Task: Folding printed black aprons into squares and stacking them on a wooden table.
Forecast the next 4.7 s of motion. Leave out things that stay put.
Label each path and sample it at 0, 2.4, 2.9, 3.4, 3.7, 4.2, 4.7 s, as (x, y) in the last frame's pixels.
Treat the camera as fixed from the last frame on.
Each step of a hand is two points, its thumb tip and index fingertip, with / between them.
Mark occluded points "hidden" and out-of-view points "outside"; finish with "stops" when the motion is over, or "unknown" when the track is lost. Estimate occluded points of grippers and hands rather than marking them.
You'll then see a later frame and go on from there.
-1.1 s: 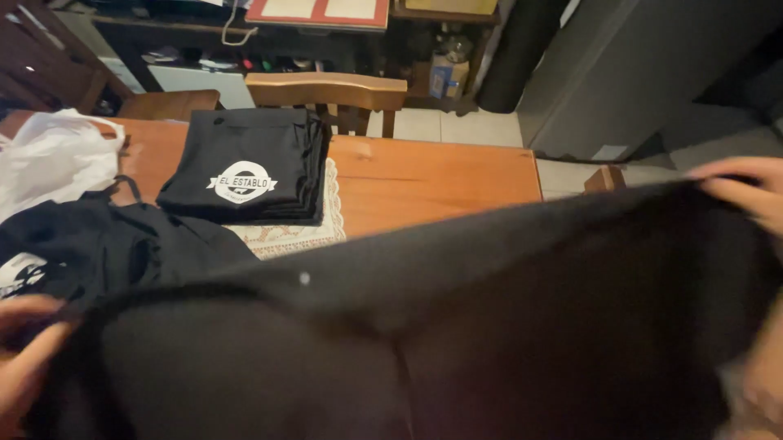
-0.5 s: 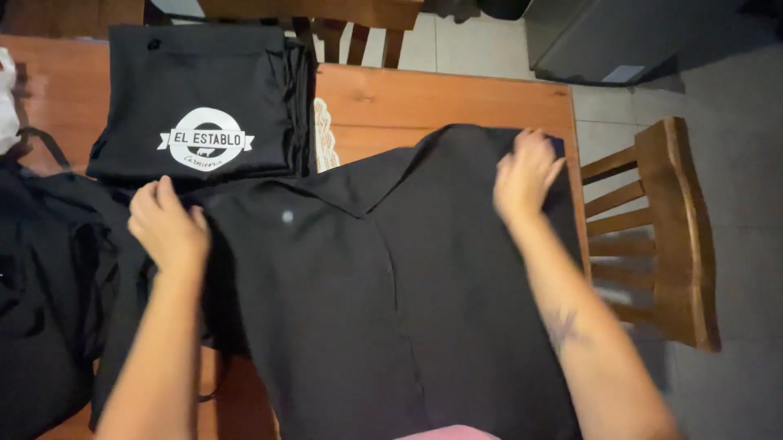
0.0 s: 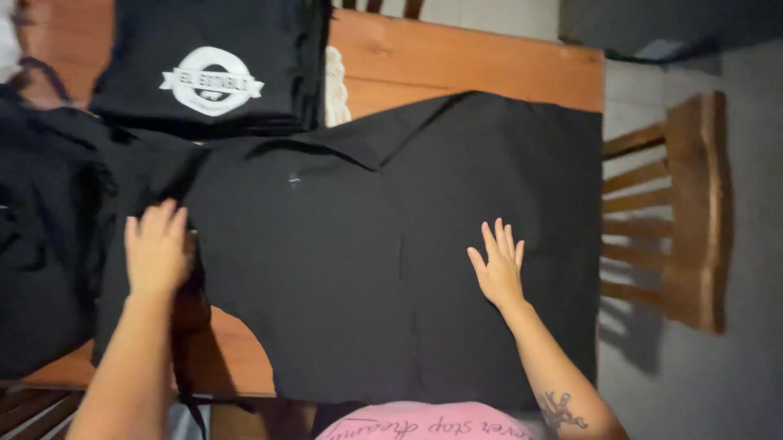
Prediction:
black printed apron: (367, 263) (403, 251) (384, 230) (378, 237) (379, 238) (367, 237) (354, 237)
left hand: (194, 236)/(183, 212) (187, 124)/(188, 110) (292, 276)/(268, 275) (268, 289)/(244, 310) (279, 290)/(263, 287) (339, 281)/(328, 253) (331, 278)/(305, 246)
right hand: (474, 252)/(488, 227) (608, 296)/(601, 298) (590, 295)/(593, 305) (586, 319)/(595, 330) (576, 315)/(598, 317) (325, 205)/(339, 190) (373, 169)/(366, 156)

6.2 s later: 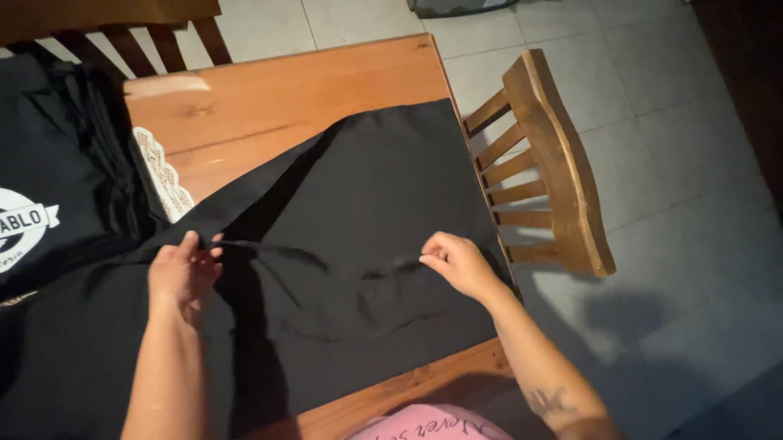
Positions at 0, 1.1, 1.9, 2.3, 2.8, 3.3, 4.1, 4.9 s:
black printed apron: (281, 287) (261, 323) (265, 323) (270, 317) (193, 354) (189, 348) (188, 351) (209, 349)
left hand: (196, 231)/(193, 244) (181, 316)/(172, 339) (319, 326)/(301, 298) (354, 325)/(335, 290) (212, 361)/(238, 328) (240, 372)/(224, 361) (218, 406)/(217, 419) (230, 419)/(211, 418)
right hand: (426, 261)/(425, 251) (471, 244)/(462, 245) (489, 252)/(513, 244) (485, 231)/(494, 226) (243, 311)/(238, 285) (189, 343)/(201, 313) (369, 324)/(379, 325) (319, 224)/(329, 203)

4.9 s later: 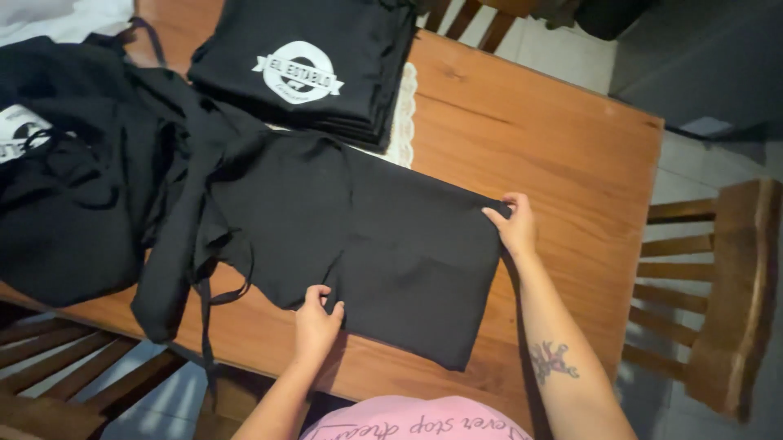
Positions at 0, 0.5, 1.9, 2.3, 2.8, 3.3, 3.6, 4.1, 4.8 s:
black printed apron: (355, 244) (350, 243) (342, 238) (344, 238) (341, 234) (398, 245) (414, 252) (417, 259) (417, 266)
left hand: (339, 304)/(326, 293) (249, 263)/(229, 246) (251, 250)/(251, 226) (214, 242)/(198, 215) (202, 250)/(202, 238) (400, 317)/(406, 307) (433, 324)/(442, 318) (452, 332)/(462, 323) (350, 269)/(335, 275)
right hand: (486, 208)/(504, 198) (358, 206)/(357, 203) (320, 198)/(328, 187) (244, 150)/(231, 116) (257, 133)/(248, 134) (461, 206)/(463, 203) (485, 217)/(487, 215) (507, 231)/(505, 230) (479, 306)/(490, 299)

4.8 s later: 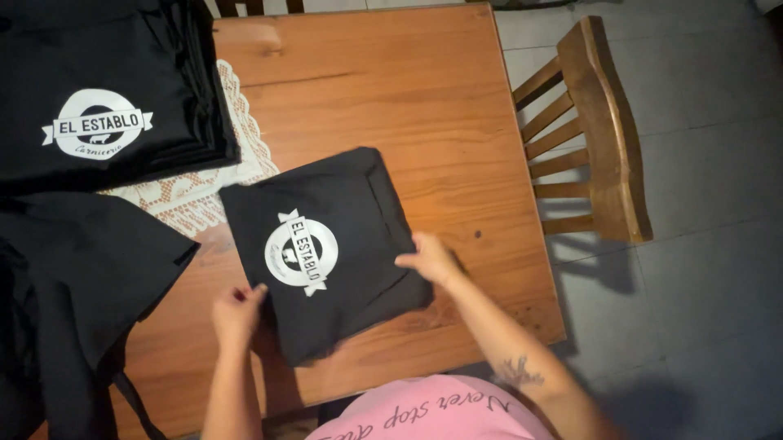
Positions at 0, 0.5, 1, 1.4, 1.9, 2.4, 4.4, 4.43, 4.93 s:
black printed apron: (328, 253) (365, 265) (371, 262) (366, 264) (88, 115) (81, 84) (61, 74) stops
black printed apron: (86, 287) (86, 287) (86, 287) (86, 287) (86, 287) (86, 287) (216, 267) (222, 262) (243, 277)
left hand: (268, 288)/(257, 301) (314, 287)/(303, 284) (298, 229)/(278, 215) (303, 236)/(290, 231) outside outside outside outside outside
right hand: (399, 260)/(408, 249) (412, 220)/(418, 202) (436, 235)/(461, 220) (417, 269)/(439, 252) (211, 63)/(216, 24) (136, 73)/(171, 51) (395, 160)/(395, 144) (387, 167)/(390, 145) (256, 344)/(265, 335)

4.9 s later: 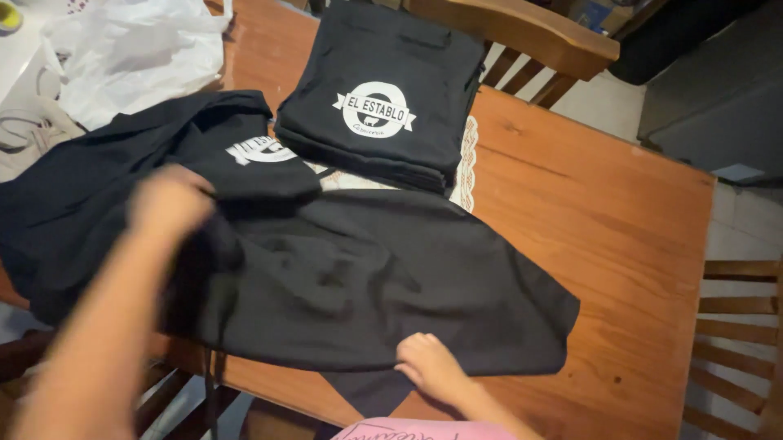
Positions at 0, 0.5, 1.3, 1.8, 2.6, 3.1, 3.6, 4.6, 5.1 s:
black printed apron: (373, 287) (419, 310) (423, 307) (508, 255) (479, 270) (501, 302) outside (503, 304) (503, 305)
loose heap of black aprons: (135, 202) (168, 166) (225, 184) stops
left hand: (197, 204)/(210, 194) (124, 174)/(94, 154) (335, 232)/(366, 217) (438, 164)/(450, 118) (326, 307)/(310, 319) (354, 379)/(333, 372) outside (300, 273)/(302, 269) (478, 142)/(474, 115)
right hand: (396, 368)/(404, 364) (508, 370)/(512, 358) (599, 295)/(608, 298) (722, 284)/(758, 273) (626, 411)/(618, 398) outside outside (571, 364)/(595, 342) (566, 378)/(593, 357)

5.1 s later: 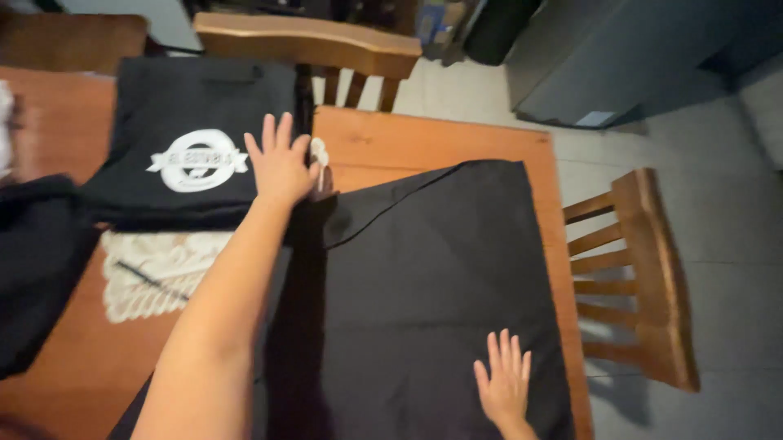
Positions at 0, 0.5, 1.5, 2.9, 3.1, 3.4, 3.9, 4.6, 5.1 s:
black printed apron: (198, 134) (184, 138) (133, 142) stops
black printed apron: (404, 312) (404, 302) (384, 317) (392, 315) (371, 304) (375, 304) (379, 306) (379, 313) (384, 329)
stack of folded black aprons: (202, 147) (187, 148) (138, 156) stops
left hand: (315, 166)/(304, 141) (293, 172)/(300, 142) (314, 244)/(300, 238) (119, 327)/(128, 319) unknown
right hand: (477, 363)/(493, 334) (479, 364)/(494, 335) (479, 369)/(496, 341) (486, 380)/(500, 351) (504, 395)/(516, 366) (539, 437)/(563, 416) (557, 426)/outside outside outside

